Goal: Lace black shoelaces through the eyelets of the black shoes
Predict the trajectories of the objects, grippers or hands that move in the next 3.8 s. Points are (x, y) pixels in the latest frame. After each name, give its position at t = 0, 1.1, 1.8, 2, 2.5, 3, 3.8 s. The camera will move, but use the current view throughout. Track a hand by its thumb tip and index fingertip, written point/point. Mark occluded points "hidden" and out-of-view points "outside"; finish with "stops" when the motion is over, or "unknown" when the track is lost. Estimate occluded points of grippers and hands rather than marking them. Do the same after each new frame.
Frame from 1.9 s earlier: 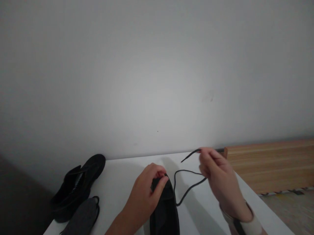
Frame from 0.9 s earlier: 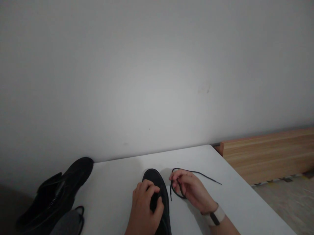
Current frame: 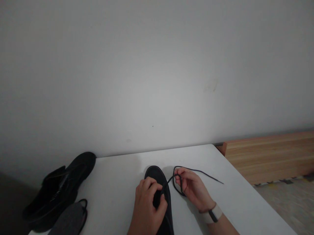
black shoelace: (181, 186) (185, 203) (176, 187) (178, 184) (184, 172) (173, 171) (179, 185)
black shoe: (160, 200) (164, 201) (159, 201) (158, 201) (156, 202) (153, 204) (149, 209)
left hand: (159, 195)/(163, 191) (158, 195)/(165, 187) (148, 180)/(154, 184) (132, 177)/(137, 181) (148, 185)/(147, 178) (140, 193)/(143, 183) (145, 188)/(144, 184)
right hand: (179, 175)/(179, 174) (165, 186)/(168, 186) (163, 204)/(158, 181) (166, 202)/(158, 185) (156, 170)/(157, 174) (152, 183)/(152, 185) (151, 188)/(148, 193)

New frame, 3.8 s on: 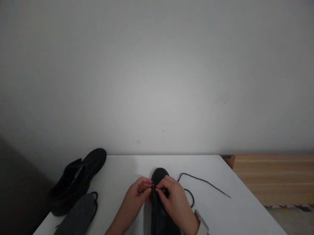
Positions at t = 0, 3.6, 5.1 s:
black shoelace: (186, 191) hidden (160, 230)

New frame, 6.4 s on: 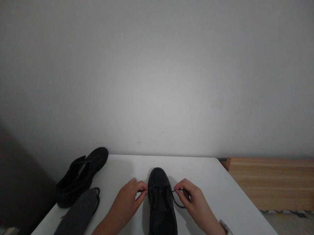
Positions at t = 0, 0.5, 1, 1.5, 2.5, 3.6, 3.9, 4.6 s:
black shoelace: (160, 187) (161, 188) (160, 187) (161, 187) (161, 188) (161, 191) (159, 194) (163, 200)
black shoe: (162, 204) (162, 204) (162, 204) (162, 204) (162, 205) (161, 208) (161, 212) (163, 213)
left hand: (143, 192)/(147, 194) (143, 192)/(148, 194) (149, 190)/(152, 193) (156, 192)/(156, 190) (150, 195)/(158, 195) (149, 205)/(145, 221) (157, 210)/(154, 228) (157, 223)/outside
right hand: (177, 188)/(174, 193) (176, 191)/(172, 195) (174, 190)/(170, 193) (168, 197)/(167, 189) (171, 195)/(164, 196) (171, 209)/(174, 212) (164, 213)/(169, 228) (179, 225)/outside

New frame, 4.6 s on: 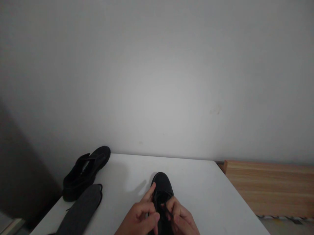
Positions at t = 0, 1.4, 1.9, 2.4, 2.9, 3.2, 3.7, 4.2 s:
left hand: (158, 215)/(154, 232) (174, 234)/outside (146, 200)/(147, 200) (116, 175)/(118, 170) (112, 175)/(112, 172) (112, 177)/(111, 175) (133, 188)/(135, 188) (150, 197)/(153, 203)
right hand: (178, 217)/(174, 229) (169, 215)/(161, 211) (198, 189)/(189, 191) (222, 186)/(216, 188) (184, 203)/(180, 203) (187, 201)/(183, 202) (184, 202)/(180, 203) (183, 204)/(179, 206)

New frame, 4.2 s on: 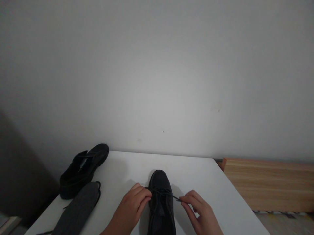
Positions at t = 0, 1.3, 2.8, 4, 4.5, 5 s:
black shoelace: (161, 191) (161, 192) (163, 193) hidden (162, 211) (163, 203)
black shoe: (161, 204) (161, 204) (164, 206) (153, 208) stops
left hand: (149, 195)/(152, 201) (150, 197)/(156, 199) (150, 202)/(161, 201) unknown
right hand: (183, 202)/(178, 203) (177, 200)/(170, 201) (177, 213)/(164, 203) unknown

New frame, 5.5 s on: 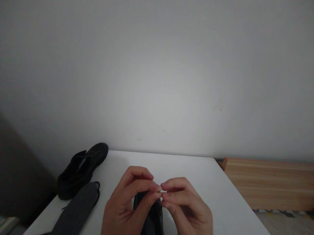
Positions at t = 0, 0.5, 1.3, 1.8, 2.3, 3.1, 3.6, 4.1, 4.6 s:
black shoelace: (160, 208) (161, 207) (162, 208) (164, 201) (164, 198) (157, 207) (153, 213) (151, 213) (150, 214)
left hand: (156, 188)/(159, 192) (158, 191)/(159, 195) (162, 195)/(165, 194) (165, 205)/(164, 204) (162, 201)/(166, 196) unknown
right hand: (163, 200)/(161, 201) (166, 200)/(163, 202) (165, 197)/(165, 196) (166, 191)/(165, 191) (168, 185)/(167, 185) (181, 181)/(180, 180) (174, 209)/(172, 211) (168, 221)/(163, 233) (167, 225)/(159, 233)

